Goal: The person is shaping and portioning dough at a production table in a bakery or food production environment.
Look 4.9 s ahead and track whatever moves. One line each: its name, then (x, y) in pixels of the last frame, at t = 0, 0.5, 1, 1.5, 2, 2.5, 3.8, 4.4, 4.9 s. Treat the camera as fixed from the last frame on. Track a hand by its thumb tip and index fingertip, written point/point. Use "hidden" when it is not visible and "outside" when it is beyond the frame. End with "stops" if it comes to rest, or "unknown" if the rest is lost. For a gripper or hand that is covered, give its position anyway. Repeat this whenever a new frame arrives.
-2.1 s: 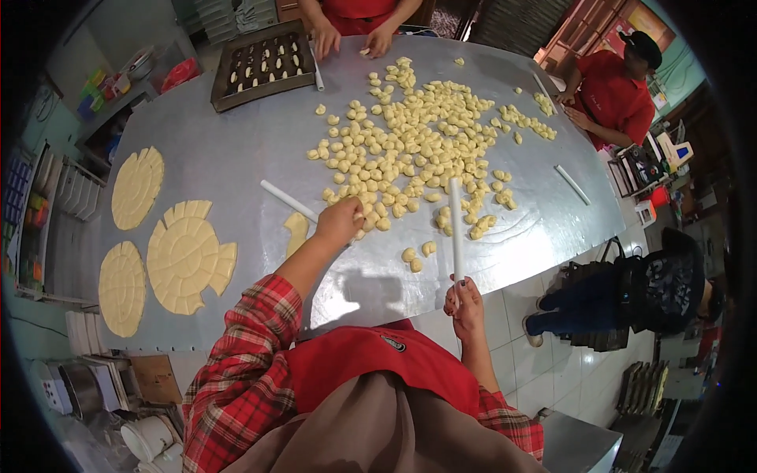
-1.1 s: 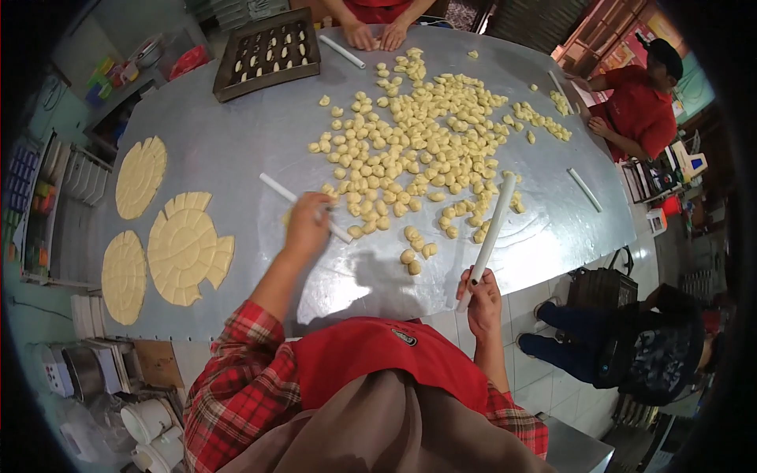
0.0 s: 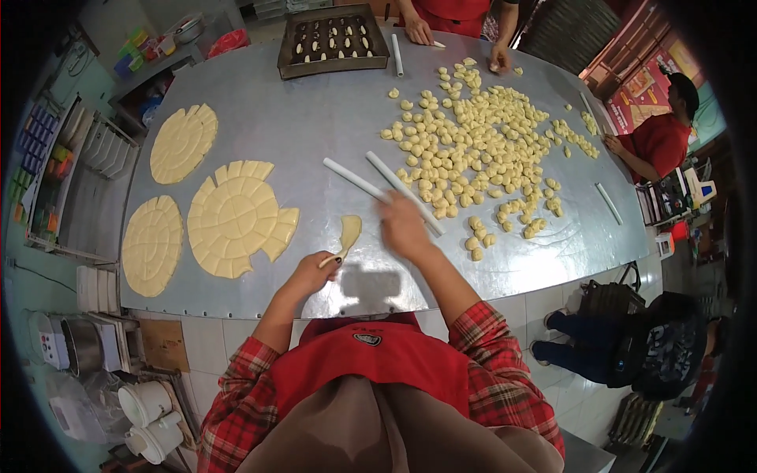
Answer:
flat dough strip: (349, 233) (348, 203) (326, 196) stops
small dough piece: hidden (270, 264) (302, 269) (335, 273) (326, 271) (317, 269) hidden hidden hidden
left hand: (337, 262)/(335, 263) (268, 264)/(275, 272) (329, 287)/(330, 303) (337, 264)/(342, 270) (316, 249)/(319, 228) (323, 273)/(318, 258) (316, 282)/(318, 260) (347, 264)/(349, 243) (347, 256)/(347, 233)
right hand: (390, 217)/(380, 205) (357, 215)/(347, 195) (330, 301)/(330, 287) (382, 295)/(375, 290) (388, 256)/(384, 235) (392, 269)/(384, 253) (426, 283)/(417, 275) (384, 265)/(372, 249) (373, 261)/(363, 238)

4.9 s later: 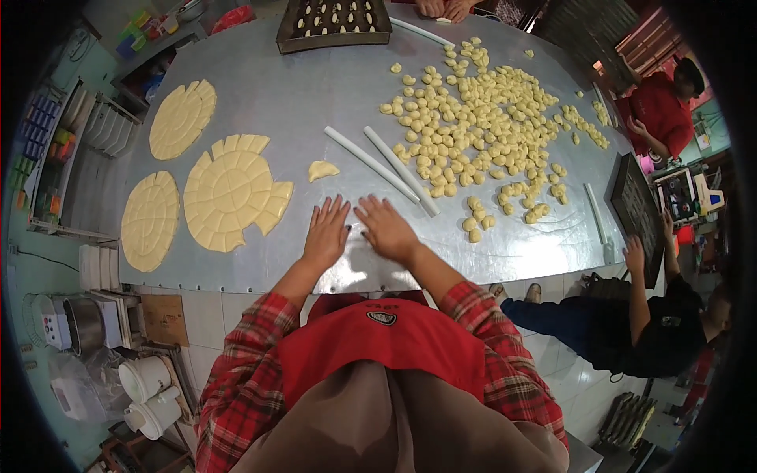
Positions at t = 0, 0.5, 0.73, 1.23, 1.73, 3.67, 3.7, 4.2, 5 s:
flat dough strip: (322, 169) (322, 169) (330, 170) (339, 216) (351, 270) hidden hidden hidden hidden
small dough piece: hidden hidden hidden hidden hidden (236, 232) (233, 237) (306, 294) hidden
left hand: (343, 232)/(343, 208) (360, 235)/(364, 232) (324, 183)/(327, 157) (341, 229)/(343, 233) (343, 259)/(342, 270) (240, 235)/(225, 243) (240, 238)/(226, 245) (308, 304)/(310, 289) (345, 269)/(335, 248)
right hand: (368, 238)/(359, 214) (389, 241)/(387, 228) (527, 155)/(531, 144) (356, 237)/(345, 214) (352, 275)/(348, 272) (403, 226)/(390, 214) (395, 236)/(382, 224) (379, 267)/(363, 253) (418, 265)/(408, 250)

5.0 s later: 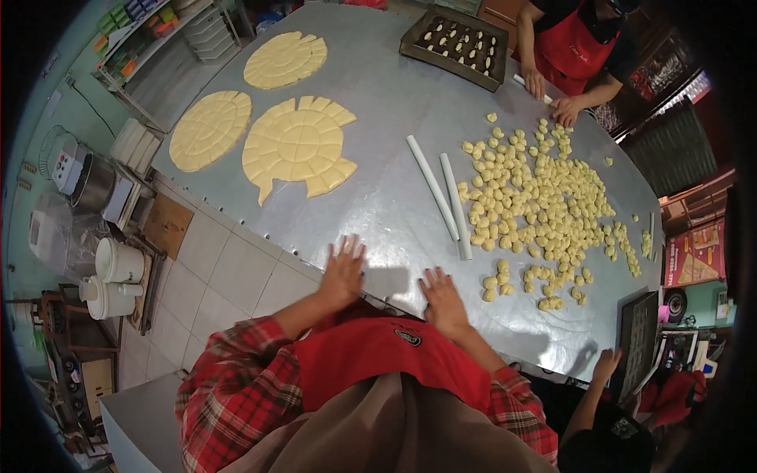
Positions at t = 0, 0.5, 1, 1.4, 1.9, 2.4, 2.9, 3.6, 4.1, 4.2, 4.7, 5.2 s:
small dough piece: (265, 190) (265, 190) (265, 190) (266, 187) (332, 232) (425, 292) hidden hidden hidden hidden hidden hidden
small dough piece: hidden hidden hidden hidden hidden hidden hidden hidden (323, 178) (312, 181) (353, 242) (391, 286)
left hand: (362, 264)/(363, 241) (374, 265)/(389, 245) (258, 184)/(246, 197) (272, 193)/(265, 191) (357, 283)/(359, 285) (369, 247)/(373, 249) (369, 208)/(369, 189) (395, 253)/(397, 249) (325, 184)/(314, 183) (316, 185)/(310, 184) (347, 251)/(353, 250) (369, 243)/(369, 251)
right hand: (428, 295)/(427, 277) (410, 291)/(408, 270) (559, 250)/(580, 232) (439, 273)/(436, 248) (359, 288)/(344, 260) (419, 294)/(418, 288) (419, 259)/(422, 235) (423, 265)/(424, 251) (497, 233)/(508, 214) (435, 243)/(440, 222) (384, 267)/(382, 239) (396, 285)/(396, 282)

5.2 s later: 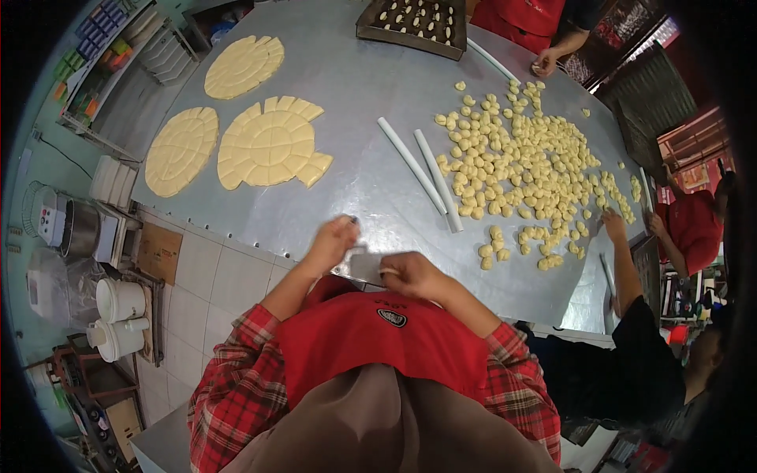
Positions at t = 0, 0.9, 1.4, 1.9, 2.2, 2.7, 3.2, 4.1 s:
small dough piece: (309, 175) (309, 175) (309, 175) (305, 187) (328, 226) (371, 248) hidden hidden
left hand: (358, 234)/(360, 242) (368, 199)/(378, 179) (303, 190)/(295, 203) (300, 196)/(298, 189) (323, 233)/(331, 231) (370, 250)/(373, 255) (383, 206)/(383, 184) (309, 168)/(323, 148)
right hand: (392, 271)/(392, 268) (391, 219)/(388, 199) (580, 204)/(582, 197) (446, 215)/(438, 199) (413, 256)/(400, 242) (389, 262)/(382, 250) (397, 232)/(395, 209) (554, 228)/(567, 208)

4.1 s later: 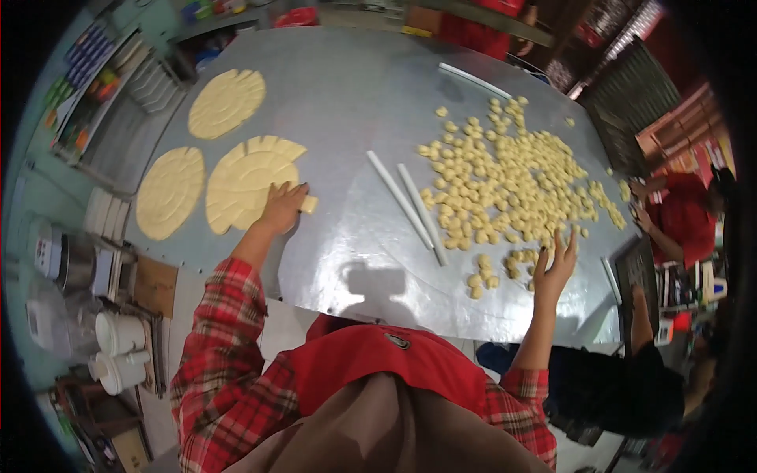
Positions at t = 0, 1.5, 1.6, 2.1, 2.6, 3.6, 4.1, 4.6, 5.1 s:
small dough piece: (309, 205) hidden hidden (318, 270) hidden hidden hidden hidden hidden
small dough piece: hidden hidden hidden (214, 228) (215, 229) (304, 287) hidden hidden hidden
left hand: (292, 210)/(305, 188) (341, 228)/(332, 207) (336, 248)/(329, 227) (331, 265)/(328, 260) (243, 225)/(240, 231) (319, 286)/(330, 282) (310, 269)/(316, 256) (329, 249)/(329, 228) (315, 252)/(312, 243)
right hand: (540, 250)/(552, 229) (390, 263)/(387, 239) (396, 283)/(394, 257) (405, 297)/(399, 279) (507, 253)/(509, 237) (325, 296)/(309, 269) (405, 302)/(404, 291) (389, 283)/(392, 257) (379, 283)/(372, 265)

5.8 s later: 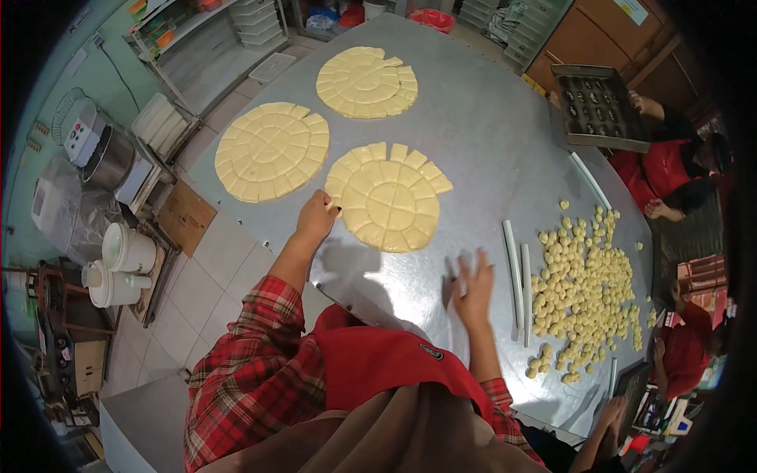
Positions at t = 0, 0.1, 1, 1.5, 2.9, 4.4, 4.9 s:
small dough piece: (332, 205) (329, 216) (454, 350) hidden hidden hidden hidden
small dough piece: hidden hidden (346, 202) (346, 202) (329, 196) hidden hidden
left hand: (336, 210)/(322, 204) (327, 222)/(318, 217) (445, 345)/(442, 349) (466, 293)/(473, 270) (327, 196)/(317, 189) (465, 294)/(476, 274) (452, 299)/(458, 286)
right hand: (462, 281)/(462, 258) (436, 299)/(432, 278) (463, 359)/(464, 356) (471, 324)/(480, 305) (430, 309)/(429, 291) (470, 318)/(480, 299) (474, 322)/(481, 305)

